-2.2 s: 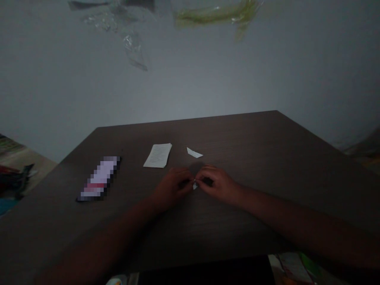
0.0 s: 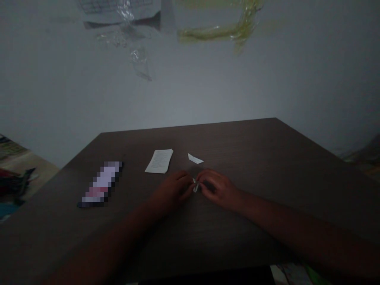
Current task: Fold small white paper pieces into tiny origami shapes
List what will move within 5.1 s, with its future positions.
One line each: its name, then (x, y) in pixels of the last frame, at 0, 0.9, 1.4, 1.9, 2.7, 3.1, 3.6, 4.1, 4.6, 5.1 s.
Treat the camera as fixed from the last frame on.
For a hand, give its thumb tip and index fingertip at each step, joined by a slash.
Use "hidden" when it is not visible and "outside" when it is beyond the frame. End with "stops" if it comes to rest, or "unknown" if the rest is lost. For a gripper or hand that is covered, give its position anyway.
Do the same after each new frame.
small white paper boat: (195, 186) (194, 189) (196, 178) (195, 174) (198, 181) (197, 181) (197, 181) (196, 186) (200, 188) (200, 190)
left hand: (192, 186)/(193, 188) (191, 185)/(193, 190) (187, 180)/(189, 184) (187, 175)/(186, 178) (196, 187)/(193, 184) (195, 185)/(191, 183) (194, 185)/(190, 181) (192, 193)/(194, 190) (195, 194)/(195, 197) (196, 197)/(203, 194)
right hand: (198, 185)/(196, 188) (197, 188)/(195, 191) (200, 179)/(199, 181) (200, 173)/(202, 176) (194, 185)/(196, 178) (194, 187)/(196, 177) (198, 185)/(204, 176) (196, 187)/(204, 178) (200, 183)/(196, 169) (200, 182)/(197, 173)

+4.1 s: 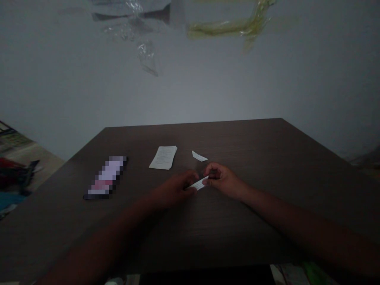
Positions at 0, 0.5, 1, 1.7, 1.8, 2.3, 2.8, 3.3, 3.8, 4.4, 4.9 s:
small white paper boat: (199, 184) (203, 186) (203, 188) (203, 185) (202, 184) (202, 185) (203, 187) (202, 191) (201, 192) (200, 189) (204, 190)
left hand: (195, 191)/(197, 187) (198, 192)/(198, 195) (198, 194)/(206, 192) (196, 192)/(204, 182) (196, 192)/(203, 179) (197, 192)/(202, 178) (196, 190)/(204, 185) (195, 191)/(199, 188) (197, 192)/(198, 189) (196, 192)/(201, 189) (195, 197)/(203, 199)
right hand: (199, 185)/(208, 176) (203, 181)/(200, 167) (203, 180)/(200, 171) (204, 187)/(201, 177) (204, 187)/(202, 178) (205, 177)/(207, 173) (205, 181)/(204, 176) (204, 187)/(205, 185) (203, 192)/(205, 186) (200, 195)/(204, 187) (207, 181)/(205, 182)

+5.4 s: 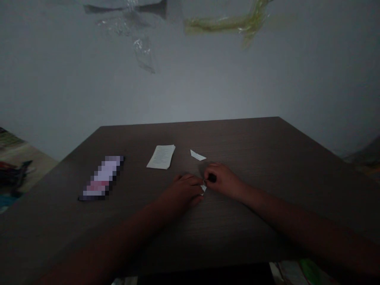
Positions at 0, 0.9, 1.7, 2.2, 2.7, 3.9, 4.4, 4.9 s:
small white paper boat: (203, 188) (202, 188) (200, 189) (197, 171) (202, 173) (205, 175) (202, 173) (190, 164)
small white paper boat: (198, 156) (198, 154) (198, 174) stops
left hand: (198, 196)/(201, 198) (191, 192)/(206, 188) (192, 193)/(205, 189) (192, 179)/(195, 175) (197, 181)/(200, 179) (197, 184)/(202, 178) (195, 183)/(199, 175) (187, 170)/(187, 165)
right hand: (206, 181)/(205, 182) (204, 172)/(198, 162) (205, 176)/(205, 183) (207, 173)/(208, 179) (197, 180)/(202, 182) (201, 182)/(203, 179) (199, 180)/(200, 177) (205, 179)/(199, 173)

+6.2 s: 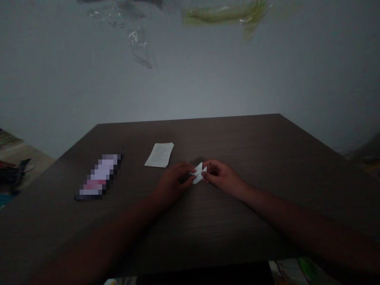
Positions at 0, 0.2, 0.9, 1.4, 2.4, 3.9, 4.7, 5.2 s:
small white paper boat: (198, 169) (198, 169) (198, 169) (196, 170) (187, 163) stops
left hand: (193, 177)/(196, 175) (193, 177)/(197, 176) (193, 176)/(197, 176) (190, 174)/(192, 176) (192, 179)/(193, 179) (192, 185)/(195, 188) (198, 189)/(200, 191) (199, 188)/(202, 192)
right hand: (198, 175)/(200, 170) (197, 176)/(200, 170) (198, 174)/(201, 169) (202, 177)/(200, 174) (203, 181)/(199, 181) (201, 184)/(201, 188) unknown

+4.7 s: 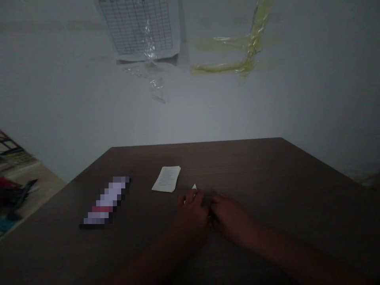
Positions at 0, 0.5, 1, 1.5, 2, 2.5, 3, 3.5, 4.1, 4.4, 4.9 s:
small white paper boat: (194, 188) (194, 188) (194, 188) (191, 192) (194, 186) (204, 197) (203, 200) (206, 202) (204, 202) (204, 203) (208, 203)
left hand: (206, 217)/(207, 219) (207, 216)/(211, 221) (200, 207)/(202, 205) (190, 198)/(190, 194) (191, 193)/(192, 189) (199, 203)/(199, 200) (199, 206)/(201, 202) (200, 207)/(203, 206) (198, 202)/(198, 202) (199, 202)/(200, 202) (199, 208)/(203, 208)

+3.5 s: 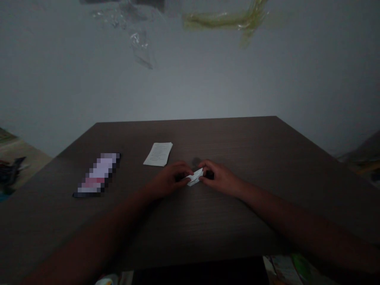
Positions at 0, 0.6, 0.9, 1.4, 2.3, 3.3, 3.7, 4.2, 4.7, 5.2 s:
right hand: (199, 180)/(197, 173) (198, 179)/(196, 172) (198, 179)/(196, 171) (199, 180)/(197, 176) (199, 181)/(196, 180) (199, 181)/(197, 182) (199, 182)/(197, 183) (199, 180)/(199, 182) (199, 179)/(198, 184) (198, 178)/(197, 179)

